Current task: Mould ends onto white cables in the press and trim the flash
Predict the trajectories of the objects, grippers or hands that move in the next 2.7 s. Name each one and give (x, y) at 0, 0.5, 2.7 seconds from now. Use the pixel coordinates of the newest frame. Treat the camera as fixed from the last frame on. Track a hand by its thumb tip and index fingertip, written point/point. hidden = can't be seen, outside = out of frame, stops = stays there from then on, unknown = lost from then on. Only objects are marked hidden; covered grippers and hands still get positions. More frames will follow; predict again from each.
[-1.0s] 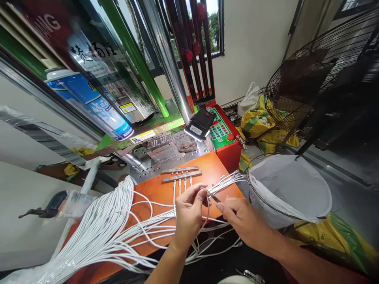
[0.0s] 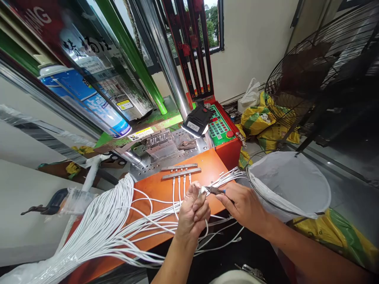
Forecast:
white cable with moulded end: (203, 191) (201, 192) (189, 210)
left hand: (197, 187)/(200, 189) (202, 183)/(201, 200) (185, 207)/(190, 225)

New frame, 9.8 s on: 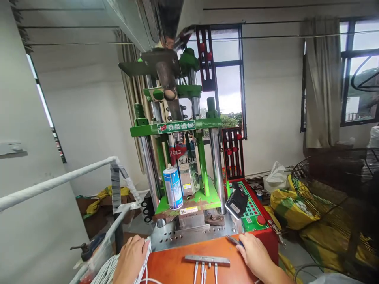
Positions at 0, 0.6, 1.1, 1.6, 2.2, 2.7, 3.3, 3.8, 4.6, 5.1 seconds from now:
blue-handled cutting pliers: (236, 242) (236, 242) (236, 242) (236, 242) (236, 242) (236, 242) (236, 242) (236, 242) (236, 242) (229, 234)
left hand: (149, 240)/(145, 251) (148, 245)/(147, 251) (149, 244)/(147, 252) (191, 269)/(186, 279) (206, 280)/outside (205, 278)/outside (206, 258)/(201, 274) (186, 231)/(186, 242) unknown
right hand: (241, 245)/(239, 248) (239, 260)/(231, 250) (220, 263)/(220, 267) (216, 262)/(215, 266) (220, 261)/(221, 270) (222, 262)/(222, 271) (220, 258)/(219, 263) outside (239, 254)/(239, 235) (240, 243)/(240, 235)

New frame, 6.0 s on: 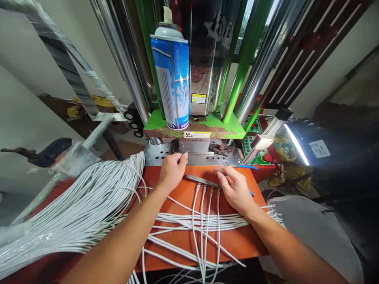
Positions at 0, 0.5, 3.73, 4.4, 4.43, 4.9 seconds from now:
left hand: (187, 154)/(187, 165) (186, 153)/(187, 164) (180, 150)/(181, 159) (192, 156)/(193, 167) (192, 156)/(193, 166) (191, 156)/(189, 167)

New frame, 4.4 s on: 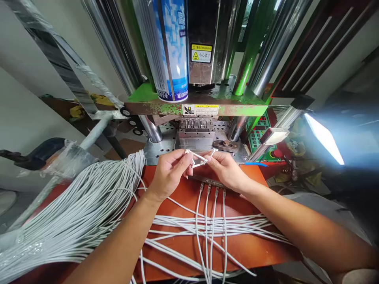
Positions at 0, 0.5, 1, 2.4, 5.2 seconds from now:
white plastic runner: (199, 159) (192, 160) (186, 161) stops
left hand: (193, 155)/(195, 165) (193, 154)/(191, 167) (167, 142)/(168, 141) (192, 125)/(191, 124) (154, 256)/(149, 268)
right hand: (203, 157)/(196, 164) (209, 133)/(212, 122) (205, 118)/(210, 109) (203, 128)/(209, 126) (214, 180)/(215, 177)

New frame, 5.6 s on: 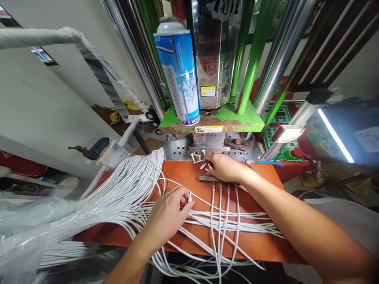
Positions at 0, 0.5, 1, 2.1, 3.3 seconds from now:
left hand: (191, 202)/(187, 204) (192, 163)/(194, 164) unknown
right hand: (210, 170)/(206, 165) (206, 166)/(199, 158) (198, 171)/(195, 164) outside (218, 171)/(217, 172)

